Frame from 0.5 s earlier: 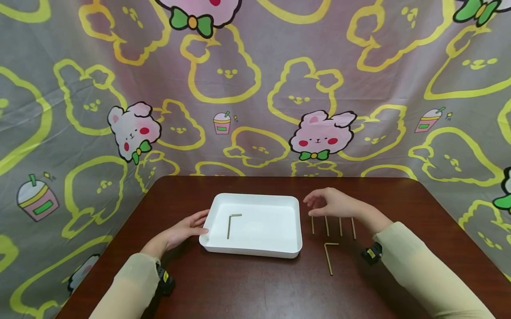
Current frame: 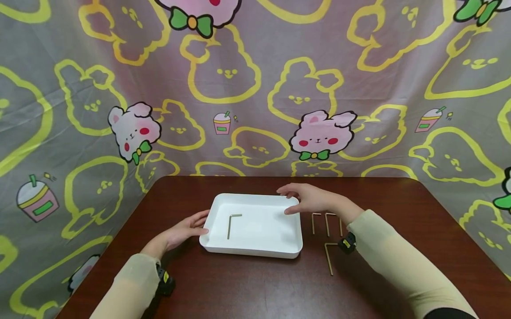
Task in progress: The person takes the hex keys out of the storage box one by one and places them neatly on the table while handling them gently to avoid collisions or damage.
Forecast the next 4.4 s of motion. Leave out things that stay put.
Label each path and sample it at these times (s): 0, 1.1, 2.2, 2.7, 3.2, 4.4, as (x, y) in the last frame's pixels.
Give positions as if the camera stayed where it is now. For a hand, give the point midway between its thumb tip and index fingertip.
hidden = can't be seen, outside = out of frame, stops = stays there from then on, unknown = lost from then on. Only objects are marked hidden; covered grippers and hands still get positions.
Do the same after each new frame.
right hand: (280, 204) (245, 191) (234, 214) (235, 218) stops

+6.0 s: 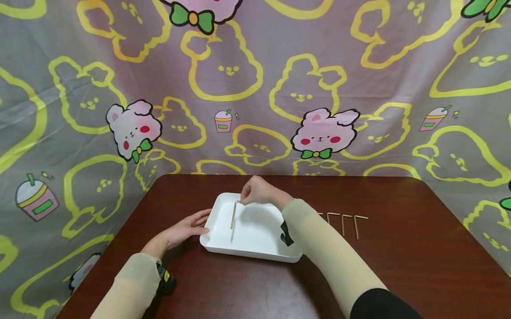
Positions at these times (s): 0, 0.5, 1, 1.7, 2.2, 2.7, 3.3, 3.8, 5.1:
brass-colored L-shaped hex key: (234, 214) (240, 205) (253, 201) (279, 204) (294, 205) (316, 210) (332, 219) (347, 236) (347, 255)
right hand: (242, 203) (249, 196) (262, 192) (286, 194) (302, 195) (324, 200) (342, 209) (356, 227) (352, 246)

